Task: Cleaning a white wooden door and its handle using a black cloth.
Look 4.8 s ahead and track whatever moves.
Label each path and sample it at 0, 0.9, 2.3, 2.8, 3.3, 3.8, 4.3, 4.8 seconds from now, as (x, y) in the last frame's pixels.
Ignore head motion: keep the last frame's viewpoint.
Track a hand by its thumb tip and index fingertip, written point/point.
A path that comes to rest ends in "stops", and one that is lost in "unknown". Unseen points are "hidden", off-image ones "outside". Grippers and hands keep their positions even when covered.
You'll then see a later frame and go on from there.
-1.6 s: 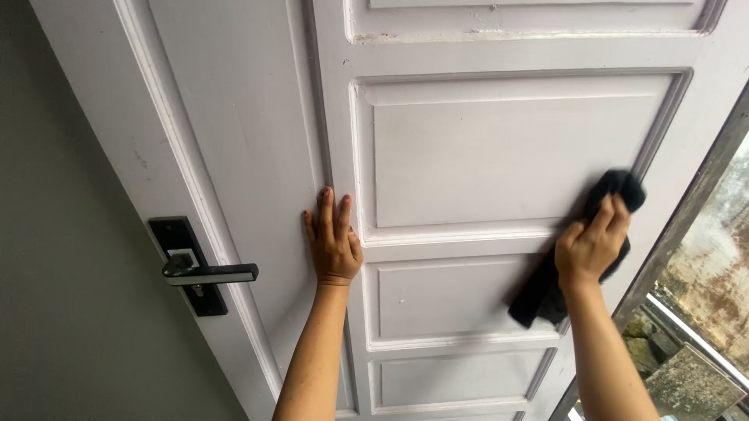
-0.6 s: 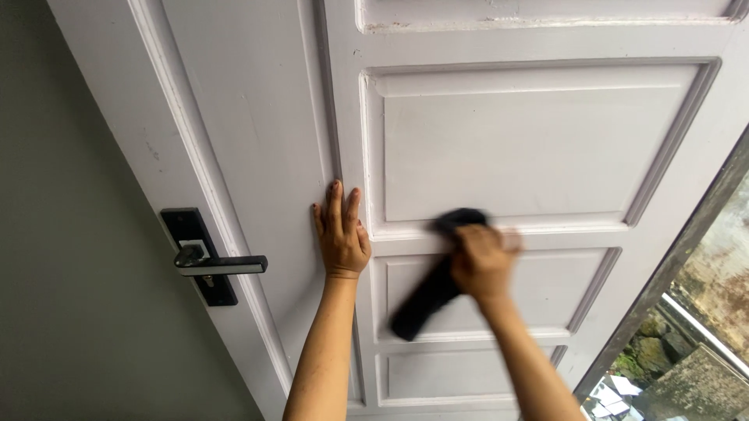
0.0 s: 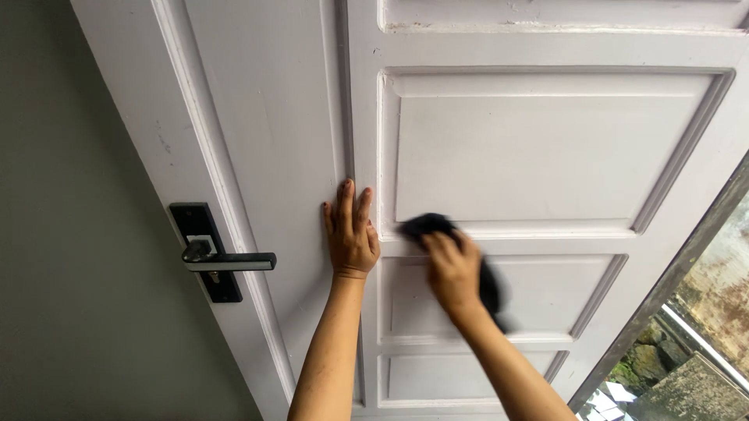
black cloth: (466, 260) (415, 271) (563, 278) (442, 262) (614, 261) (482, 269) (491, 283) (477, 299)
right hand: (435, 254)/(428, 235) (395, 243)/(387, 226) (568, 250)/(567, 227) (417, 260)/(391, 233) (607, 261)/(597, 232) (450, 266)/(442, 234) (505, 267)/(497, 239) (452, 277)/(464, 261)

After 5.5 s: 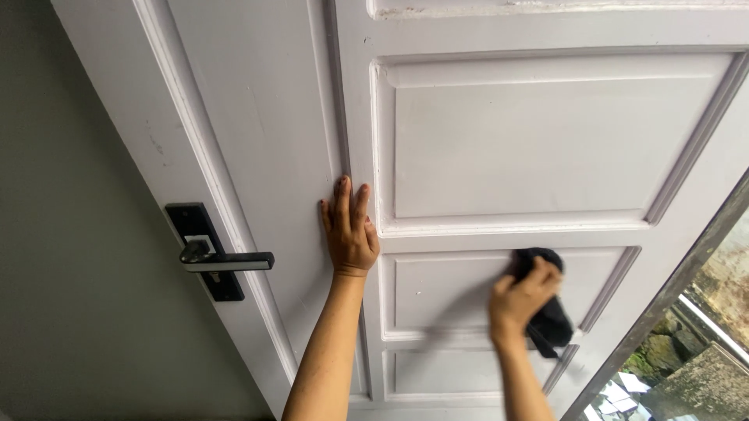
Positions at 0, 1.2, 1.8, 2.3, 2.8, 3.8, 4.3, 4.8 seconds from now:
black cloth: (543, 299) (385, 331) (393, 329) (398, 358) (527, 355) (450, 355) (518, 329) (413, 302)
left hand: (363, 217)/(364, 185) (362, 218)/(363, 185) (361, 219)/(361, 186) (364, 223)/(361, 194) (371, 282)/(368, 257) stops
right hand: (512, 280)/(531, 257) (391, 312)/(386, 288) (396, 295)/(394, 264) (419, 349)/(409, 328) (486, 343)/(484, 327) (413, 336)/(414, 314) (542, 303)/(567, 290) (416, 285)/(406, 261)

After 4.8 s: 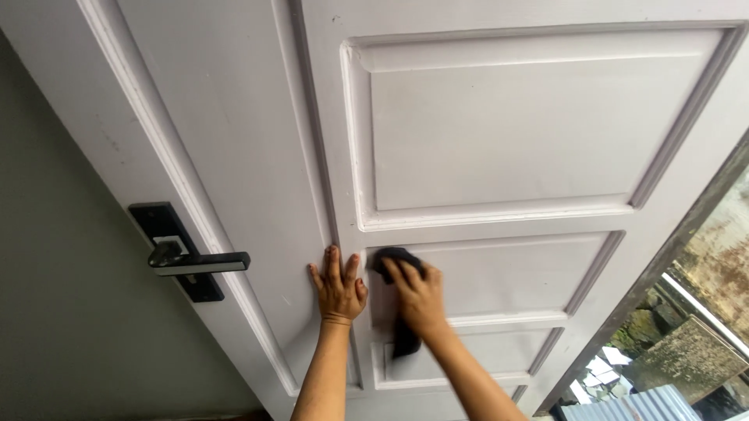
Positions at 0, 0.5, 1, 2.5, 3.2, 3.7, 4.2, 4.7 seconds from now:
black cloth: (401, 297) (589, 298) (518, 294) (446, 299) (403, 304) (545, 303) (406, 340) (472, 323)
right hand: (404, 279)/(392, 255) (535, 271)/(556, 245) (537, 266)/(544, 244) (467, 280)/(457, 261) (402, 292)/(393, 270) (533, 277)/(561, 268) (418, 322)/(406, 299) (443, 310)/(459, 278)

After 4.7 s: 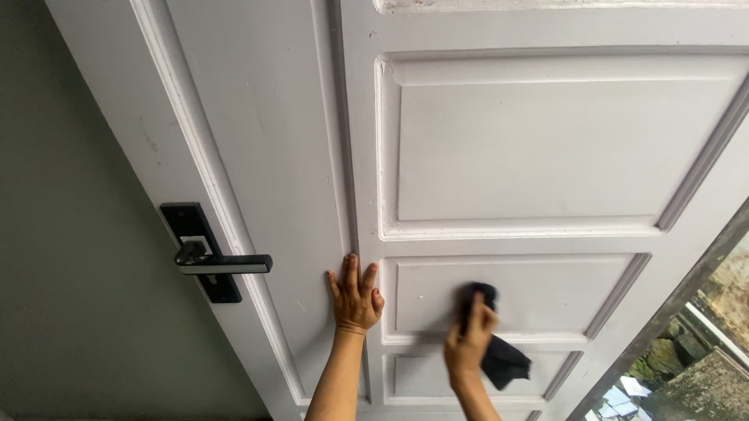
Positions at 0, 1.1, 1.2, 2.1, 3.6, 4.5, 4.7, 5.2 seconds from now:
black cloth: (491, 339) (424, 283) (426, 281) (426, 273) (525, 187) (623, 179) (632, 185) (534, 236)
right hand: (461, 324)/(480, 293) (407, 267)/(393, 231) (431, 267)/(424, 233) (411, 247)/(398, 220) (549, 138)/(547, 88) (654, 127)/(679, 83) (650, 145)/(712, 92) (496, 213)/(473, 193)

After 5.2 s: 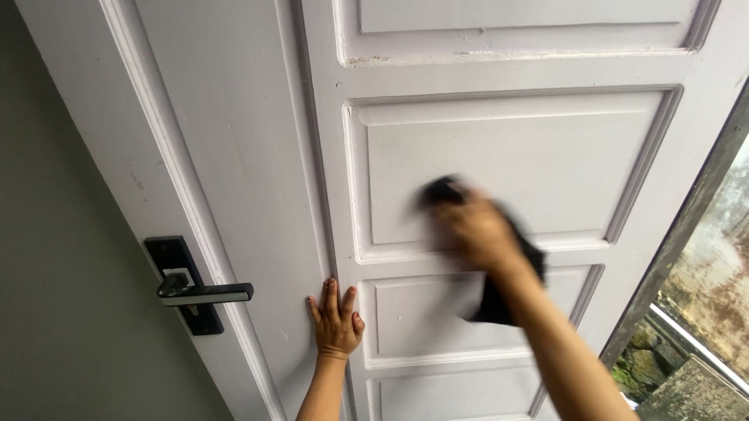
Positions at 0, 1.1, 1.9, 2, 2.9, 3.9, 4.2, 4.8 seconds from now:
black cloth: (494, 251) (561, 299) (333, 298) (317, 283) (291, 160) (313, 197) (342, 315) (226, 227)
left hand: (355, 311)/(350, 285) (351, 310)/(348, 286) (381, 331)/(372, 297) (366, 295)/(341, 264) (308, 89)/(301, 52) (328, 158)/(317, 110) (346, 308)/(347, 273) (222, 177)/(180, 127)
right hand: (458, 232)/(436, 215) (562, 268)/(557, 240) (355, 267)/(337, 236) (339, 249)/(320, 219) (412, 194)/(397, 157) stops

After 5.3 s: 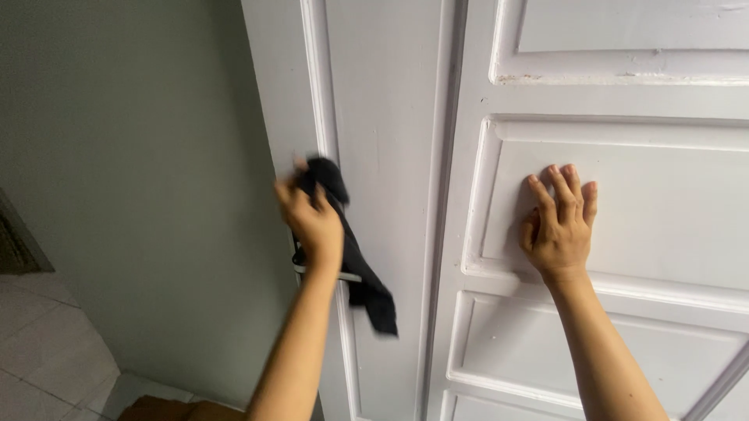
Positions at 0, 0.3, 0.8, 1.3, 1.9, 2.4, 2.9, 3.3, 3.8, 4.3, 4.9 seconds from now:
black cloth: (342, 243) (324, 224) (310, 214) (329, 252) (353, 230) (353, 204) (399, 323) (427, 191) (430, 366) (398, 318) (416, 409)
left hand: (317, 184)/(307, 160) (308, 166)/(298, 128) (289, 146)/(271, 125) (334, 209)/(321, 188) (338, 153)/(322, 136) (352, 127)/(348, 108) (415, 252)/(423, 243) (435, 115)/(428, 84) (425, 324)/(420, 313) (422, 255)/(415, 242) (405, 370)/(409, 344)

